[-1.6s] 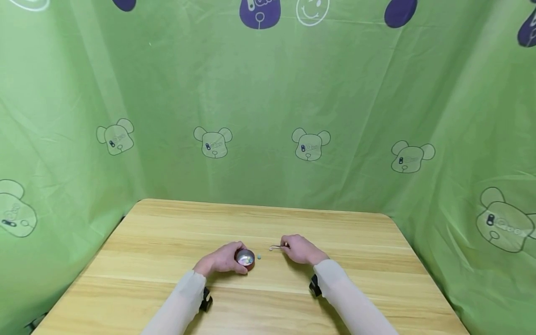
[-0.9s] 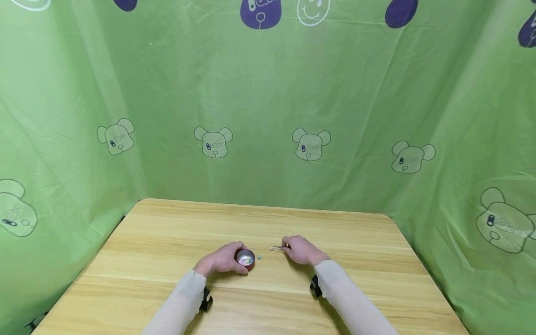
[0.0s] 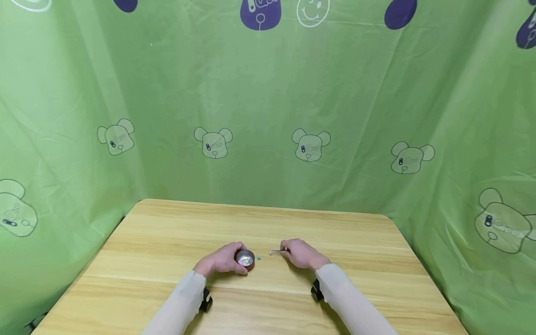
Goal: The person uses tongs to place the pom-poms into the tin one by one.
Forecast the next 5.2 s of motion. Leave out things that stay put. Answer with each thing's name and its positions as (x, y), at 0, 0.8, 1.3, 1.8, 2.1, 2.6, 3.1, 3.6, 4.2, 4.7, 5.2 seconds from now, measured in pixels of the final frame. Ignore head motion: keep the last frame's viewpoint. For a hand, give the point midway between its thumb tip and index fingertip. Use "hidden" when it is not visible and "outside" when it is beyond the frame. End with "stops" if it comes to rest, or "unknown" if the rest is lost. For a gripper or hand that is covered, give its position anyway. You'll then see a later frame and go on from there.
small metal tongs: (280, 251) (276, 251) (270, 250) (266, 250) (262, 250) (259, 251) (257, 252) (257, 250) (266, 248) (270, 252) (269, 254)
pale pink pom-pom: (271, 254) (266, 254) (260, 254) (257, 252) (253, 252) (250, 254) (248, 256) hidden hidden hidden hidden
right hand: (294, 251) (290, 251) (286, 251) (282, 250) (278, 250) (275, 251) (272, 252) (271, 251) (282, 249) (286, 251) (284, 253)

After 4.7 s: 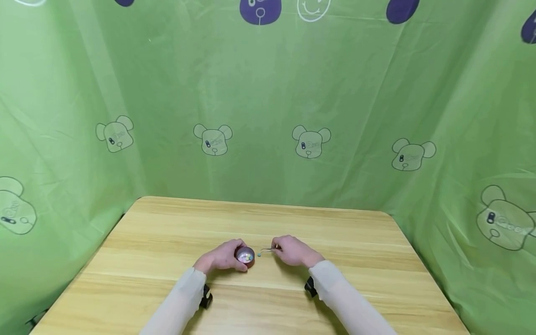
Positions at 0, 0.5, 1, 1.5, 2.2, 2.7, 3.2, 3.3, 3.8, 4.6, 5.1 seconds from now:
small metal tongs: (271, 249) (269, 251) (270, 252) (270, 252) (273, 248) (273, 245) (269, 245) (268, 245) (262, 249) (256, 250) (255, 249)
light blue pom-pom: (260, 255) (260, 255) (261, 255) (262, 255) (264, 252) (263, 247) (260, 247) (258, 247) (253, 250) (247, 254) hidden
right hand: (286, 249) (284, 250) (285, 252) (285, 252) (287, 249) (288, 245) (284, 246) (283, 246) (278, 249) (272, 250) (271, 249)

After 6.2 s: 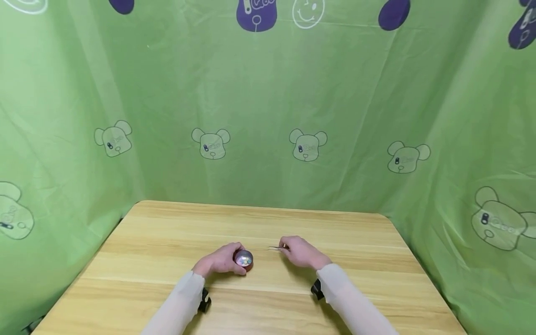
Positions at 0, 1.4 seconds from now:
small metal tongs: (278, 248) (295, 253)
right hand: (292, 249) (310, 256)

